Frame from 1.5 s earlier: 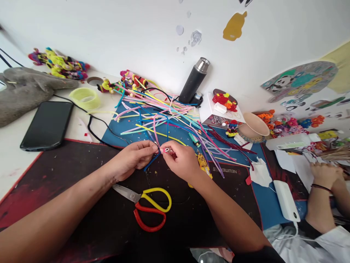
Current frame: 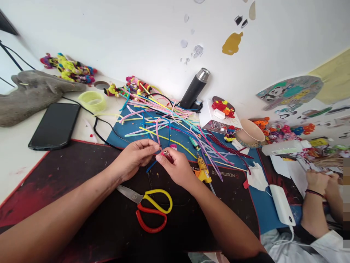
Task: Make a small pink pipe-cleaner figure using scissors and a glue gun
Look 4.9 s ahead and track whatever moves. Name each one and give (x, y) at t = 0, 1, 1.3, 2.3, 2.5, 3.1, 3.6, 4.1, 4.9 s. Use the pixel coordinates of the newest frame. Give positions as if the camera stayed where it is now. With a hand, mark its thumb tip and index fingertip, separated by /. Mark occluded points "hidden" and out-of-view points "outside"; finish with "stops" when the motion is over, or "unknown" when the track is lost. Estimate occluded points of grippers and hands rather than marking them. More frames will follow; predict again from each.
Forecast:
small pink pipe-cleaner figure: (165, 153) (165, 155) (165, 155) (165, 154) (165, 154) (166, 154) (166, 155) (173, 149) (174, 149)
right hand: (155, 155)/(161, 161) (157, 155)/(167, 163) (157, 155)/(167, 163) (157, 155)/(166, 162) (157, 155)/(166, 162) (158, 155)/(167, 162) (158, 155)/(168, 162) (163, 150)/(165, 153) (164, 149)/(164, 152)

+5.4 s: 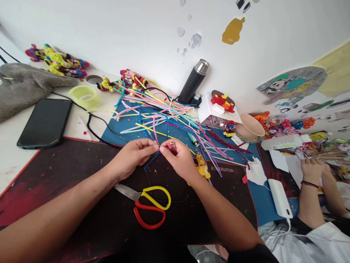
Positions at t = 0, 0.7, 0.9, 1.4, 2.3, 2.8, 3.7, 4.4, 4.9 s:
small pink pipe-cleaner figure: (172, 146) (164, 151) (158, 153) (150, 155) (154, 153) (153, 152) (152, 153) (151, 147) (154, 149)
left hand: (164, 145)/(156, 152) (142, 126)/(151, 133) (140, 122)/(152, 130) (137, 120)/(153, 131) (129, 119)/(153, 130) (130, 121)/(154, 131) (132, 121)/(154, 130) (130, 123)/(155, 130) (128, 121)/(154, 128)
right hand: (161, 147)/(161, 149) (154, 151)/(155, 153) (148, 154)/(148, 155) (142, 156)/(138, 156) (144, 154)/(143, 152) (145, 154)/(144, 153) (145, 155)/(143, 153) (145, 149)/(140, 147) (146, 150)/(141, 149)

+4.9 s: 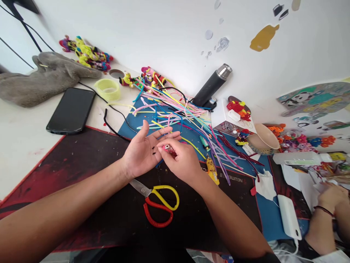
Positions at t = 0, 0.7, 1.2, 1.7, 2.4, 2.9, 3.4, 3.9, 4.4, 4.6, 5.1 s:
right hand: (161, 149)/(156, 147) (158, 151)/(151, 145) (157, 149)/(154, 147) (159, 149)/(156, 147) (159, 150)/(156, 149) (158, 151)/(155, 150) (159, 150)/(156, 149) (158, 151)/(156, 151) (157, 154)/(154, 152) stops

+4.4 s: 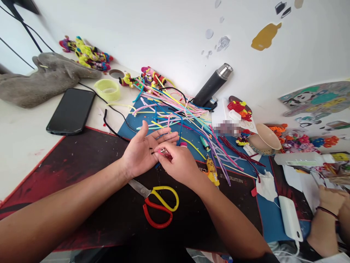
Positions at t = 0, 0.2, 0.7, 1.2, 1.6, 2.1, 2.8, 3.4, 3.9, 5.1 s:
small pink pipe-cleaner figure: (164, 152) (163, 153) (163, 153) (163, 151) (163, 151) (160, 150) (165, 149) (179, 147) (184, 145) (183, 146)
tiny black pipe-cleaner piece: (150, 148) (151, 149) (151, 149) (151, 148) (151, 150) (151, 150) (151, 152) (151, 154) (154, 156) hidden
left hand: (147, 118)/(169, 129) (147, 119)/(170, 130) (147, 119)/(171, 130) (146, 121)/(170, 130) (148, 119)/(171, 130) (154, 120)/(170, 132) (151, 120)/(170, 131) (160, 124)/(168, 135) (174, 139)/(171, 147) (175, 143)/(171, 148)
right hand: (157, 155)/(153, 152) (156, 155)/(153, 153) (155, 155)/(154, 154) (156, 152)/(153, 151) (156, 153)/(152, 149) (156, 151)/(153, 149) (158, 150)/(156, 149) (170, 146)/(168, 145) (175, 144)/(173, 146) (174, 145)/(172, 145)

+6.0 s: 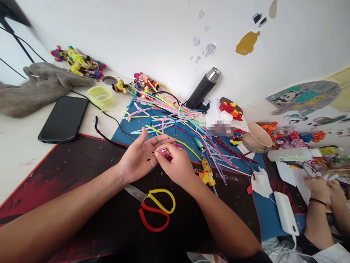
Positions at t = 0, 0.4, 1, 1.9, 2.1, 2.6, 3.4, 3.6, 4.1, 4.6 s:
small pink pipe-cleaner figure: (166, 153) (161, 154) (164, 156) (162, 156) (160, 156) (158, 157) (158, 158) (160, 156) stops
left hand: (150, 125)/(167, 138) (149, 124)/(165, 136) (141, 121)/(162, 132) (141, 120)/(162, 132) (144, 121)/(163, 133) (141, 123)/(163, 134) (142, 124)/(164, 134) (139, 123)/(163, 133) stops
right hand: (156, 153)/(155, 153) (154, 154)/(150, 155) (154, 156)/(150, 157) (151, 157)/(148, 156) (150, 158)/(147, 157) (152, 159)/(148, 157) (151, 160)/(148, 158) (153, 158)/(151, 158) (151, 156)/(146, 154) (151, 156)/(146, 153)

